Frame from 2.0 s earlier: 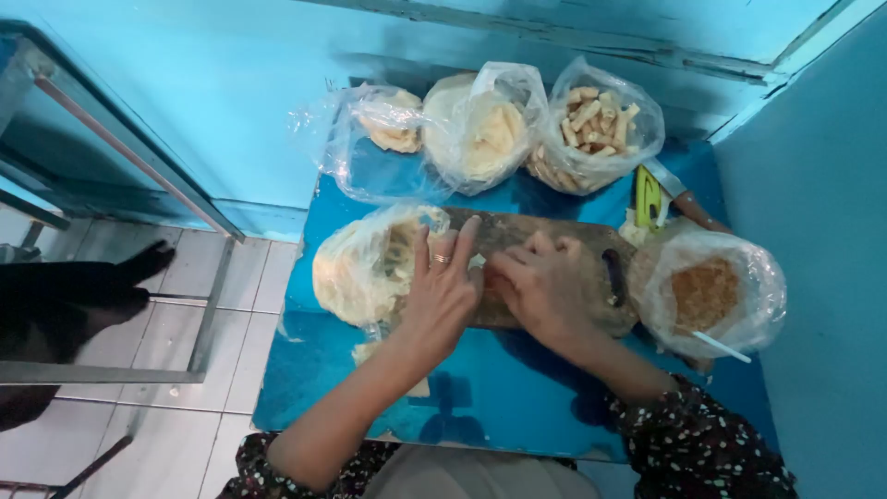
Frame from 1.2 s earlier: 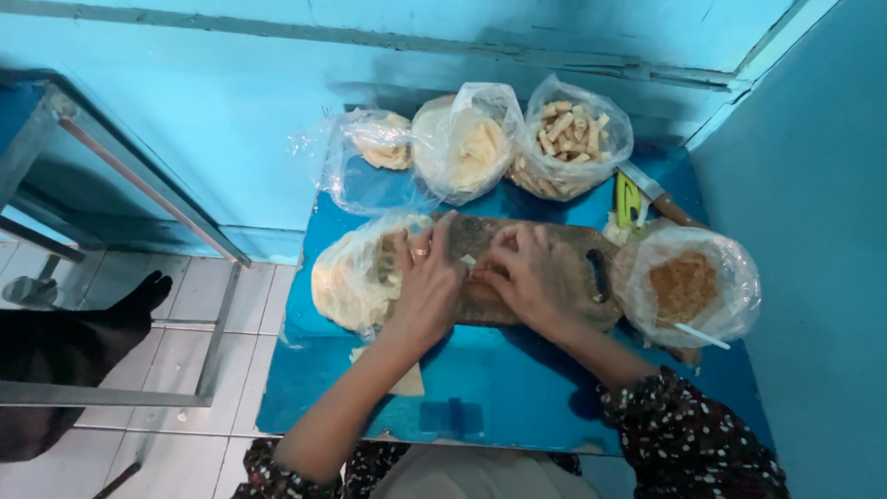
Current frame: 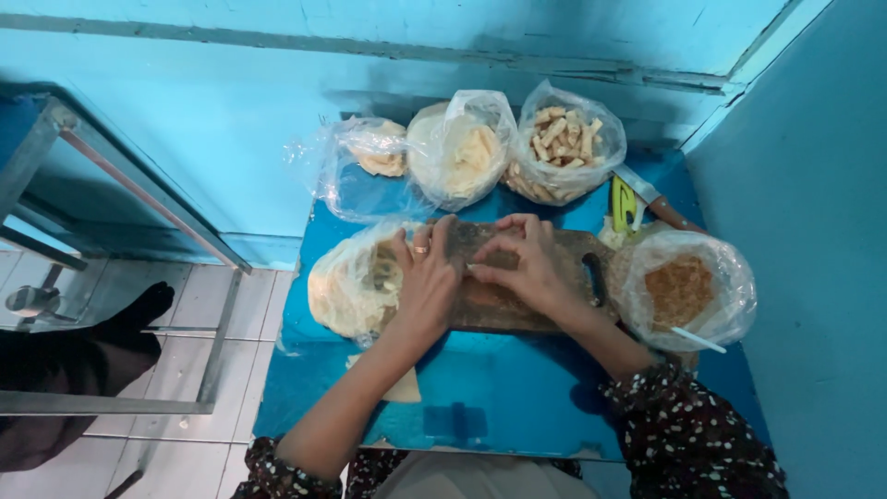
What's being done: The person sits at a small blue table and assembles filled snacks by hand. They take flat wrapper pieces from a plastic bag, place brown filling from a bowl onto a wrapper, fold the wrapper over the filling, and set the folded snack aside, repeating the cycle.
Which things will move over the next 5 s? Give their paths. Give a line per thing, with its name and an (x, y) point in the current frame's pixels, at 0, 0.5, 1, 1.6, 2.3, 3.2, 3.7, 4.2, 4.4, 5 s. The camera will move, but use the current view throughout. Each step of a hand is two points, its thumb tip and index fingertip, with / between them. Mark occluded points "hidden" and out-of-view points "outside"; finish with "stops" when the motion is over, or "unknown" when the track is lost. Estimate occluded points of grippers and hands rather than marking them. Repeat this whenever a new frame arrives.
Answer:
small filled wrapper roll: (470, 268) (469, 258) (487, 283) (508, 314) (367, 388) (327, 401) (362, 400) (366, 387) (411, 389) (465, 359)
stack of triangular wrappers: (389, 378) (389, 378) (389, 378) (389, 378) (389, 378) (386, 389) (587, 286) (567, 362) (589, 355) (597, 363)
left hand: (456, 273)/(457, 258) (436, 262)/(453, 224) (442, 314)/(458, 273) (491, 332)/(492, 310) (353, 404)/(348, 383) (315, 418)/(302, 405) (352, 410)/(342, 396) (352, 398)/(346, 386) (391, 403)/(386, 388) (445, 372)/(443, 357)
right hand: (476, 274)/(480, 259) (468, 242)/(474, 234) (473, 299)/(469, 281) (524, 321)/(500, 300) (636, 273)/(626, 258) (391, 396)/(399, 357) (584, 284)/(594, 244) (569, 373)/(555, 343) (598, 363)/(592, 304) (599, 359)/(587, 318)

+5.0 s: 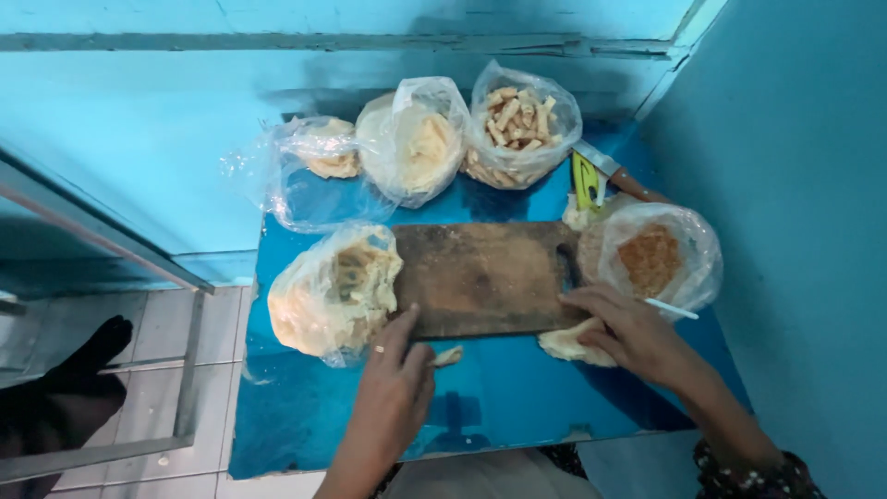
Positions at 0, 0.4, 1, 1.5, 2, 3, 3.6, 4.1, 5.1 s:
small filled wrapper roll: (446, 358) (461, 401) (413, 407) (434, 412) (421, 412) (392, 347) (375, 307) (487, 315) (488, 330)
wooden cutting board: (488, 279) (492, 311) stops
stack of triangular wrappers: (578, 344) (610, 350) (460, 337) (450, 228) (530, 223) (624, 364) (367, 405) stops
left hand: (427, 373)/(424, 359) (441, 415)/(438, 398) (394, 426)/(385, 418) (413, 430)/(404, 420) (407, 429)/(397, 417) (381, 377)/(376, 360) (368, 335)/(359, 321) (473, 332)/(475, 312) (481, 345)/(481, 316)
right hand: (579, 338)/(563, 298) (613, 353)/(595, 307) (483, 338)/(471, 305) (460, 222)/(453, 199) (524, 224)/(515, 198) (631, 364)/(626, 335) (437, 306)/(438, 290) (502, 319)/(491, 294) (501, 321)/(499, 291)

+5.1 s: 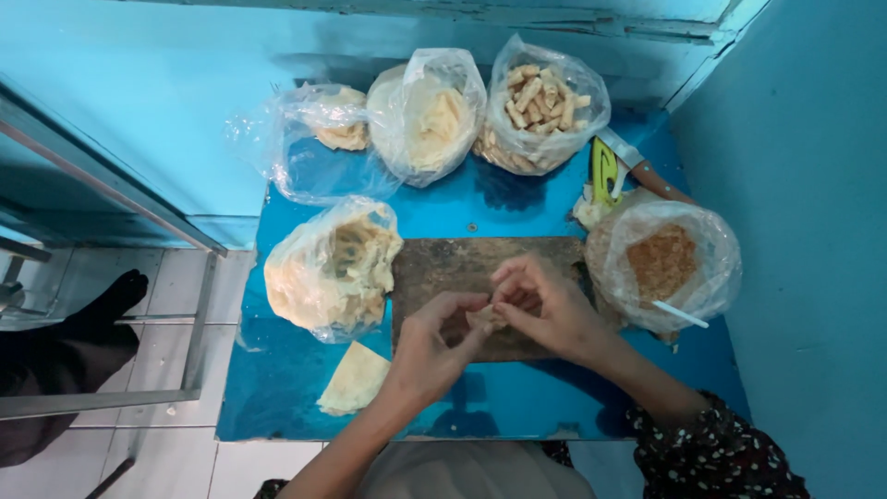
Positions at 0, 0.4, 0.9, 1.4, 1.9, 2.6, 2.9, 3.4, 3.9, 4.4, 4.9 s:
small filled wrapper roll: (486, 317) (483, 313) (477, 306) (476, 306) (477, 305) (472, 300) (472, 297) (470, 294) (470, 288) stops
left hand: (478, 332)/(480, 303) (465, 322)/(469, 296) (457, 325)/(455, 316) (466, 330)/(466, 321) (461, 334)/(467, 318) (472, 324)/(468, 317) (469, 311)/(467, 303) (469, 313)/(467, 306) (466, 302)/(463, 286) (465, 301)/(465, 296) (461, 294)/(461, 279)
right hand: (501, 310)/(502, 279) (484, 287)/(481, 254) (533, 311)/(527, 276) (491, 310)/(492, 278) (507, 328)/(501, 288) (489, 311)/(495, 287) (486, 312)/(490, 295) (483, 306)/(483, 281) (481, 304)/(483, 292) (483, 309)/(482, 286) (481, 286)/(477, 258)

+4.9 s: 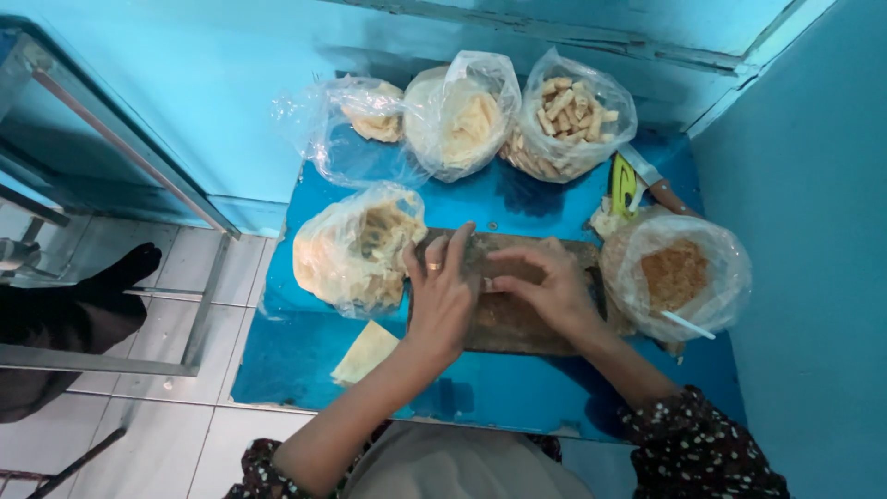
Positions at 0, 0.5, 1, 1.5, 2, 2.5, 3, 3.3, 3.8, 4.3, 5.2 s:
small filled wrapper roll: (488, 283) (490, 275) (489, 265) (607, 119) (608, 116) hidden hidden hidden hidden hidden hidden
stack of triangular wrappers: (366, 355) (366, 355) (366, 355) (385, 352) (381, 346) (401, 346) (451, 334) (552, 297) (511, 262) (460, 338) (459, 328)
left hand: (474, 290)/(475, 276) (468, 254)/(467, 235) (451, 252)/(451, 230) (404, 401)/(392, 377) (373, 388)/(376, 354) (377, 347)/(387, 343) (430, 357)/(438, 338) (395, 376)/(402, 349) (365, 361)/(369, 333) (416, 327)/(443, 338) (462, 346)/(463, 329)
right hand: (495, 284)/(494, 257) (500, 255)/(495, 237) (501, 272)/(501, 232) (596, 155)/(620, 115) (632, 128)/(663, 76) (425, 364)/(400, 293) (473, 332)/(452, 277) (561, 289)/(553, 237) (516, 247)/(515, 202) (479, 307)/(462, 293) (490, 331)/(483, 302)

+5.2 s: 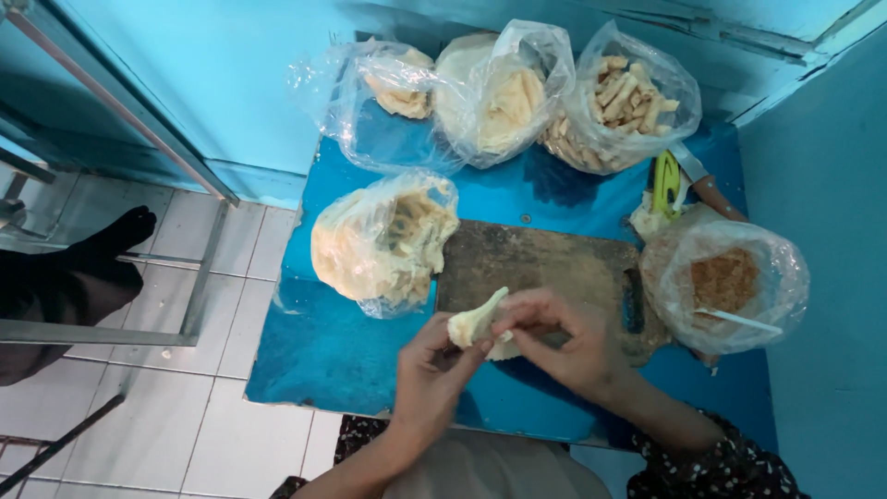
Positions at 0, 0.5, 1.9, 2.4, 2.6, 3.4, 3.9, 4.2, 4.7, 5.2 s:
stack of triangular wrappers: (482, 324) (482, 321) (481, 327) (408, 339) (406, 338) (398, 331) stops
thin triangular wrapper: hidden hidden hidden (539, 291) (531, 287) (489, 334) (484, 316) (483, 319) (497, 333) (526, 292)
thin triangular wrapper: hidden hidden hidden hidden hidden hidden hidden hidden (489, 339) (458, 322)
left hand: (486, 344)/(486, 326) (465, 333)/(483, 328) (471, 338)/(473, 327) (396, 351)/(372, 313) (409, 358)/(404, 339) (469, 336)/(476, 323) (468, 344)/(476, 327) (472, 346)/(476, 325) (469, 349)/(459, 314) (421, 353)/(411, 329)
right hand: (517, 330)/(510, 299) (512, 324)/(506, 315) (512, 322)/(509, 316) (567, 277)/(553, 265) (543, 311)/(545, 296) (503, 334)/(503, 320) (494, 349)/(493, 329) (497, 343)/(499, 327) (511, 307)/(504, 310) (562, 266)/(546, 269)

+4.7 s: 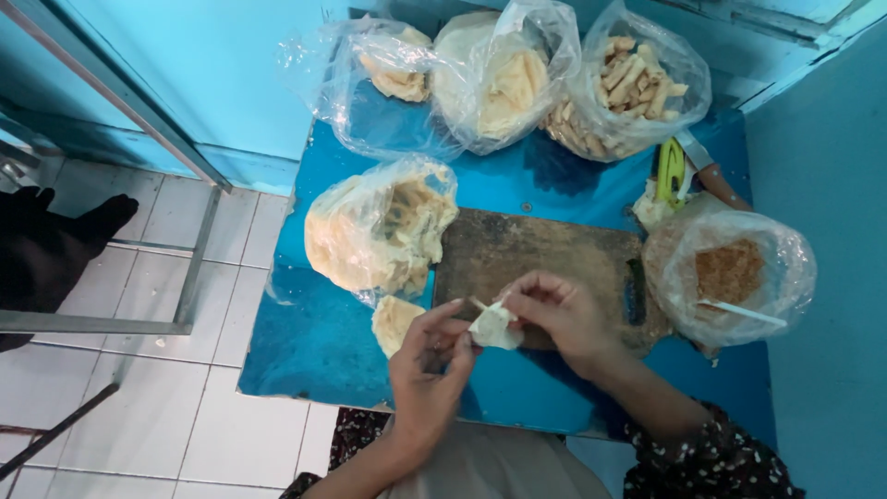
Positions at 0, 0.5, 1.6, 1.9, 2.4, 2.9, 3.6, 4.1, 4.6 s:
thin triangular wrapper: (496, 324) (526, 282) (493, 245) stops
thin triangular wrapper: (488, 330) (456, 313) (438, 337) (491, 316) (499, 284) (499, 280) (514, 277) stops
left hand: (467, 341)/(457, 305) (418, 344)/(409, 320) (407, 345)/(406, 318) (453, 336)/(456, 325) (472, 297)/(476, 280) (466, 301)/(464, 269) (489, 297)/(492, 260) (484, 297)/(487, 257) (477, 300)/(484, 257)
right hand: (510, 298)/(503, 300) (563, 256)/(546, 259) (519, 289)/(519, 253) (510, 332)/(496, 269) (519, 280)/(516, 245) (516, 282)/(521, 243) (444, 201)/(444, 195) (542, 234)/(506, 226) (540, 250)/(518, 224)

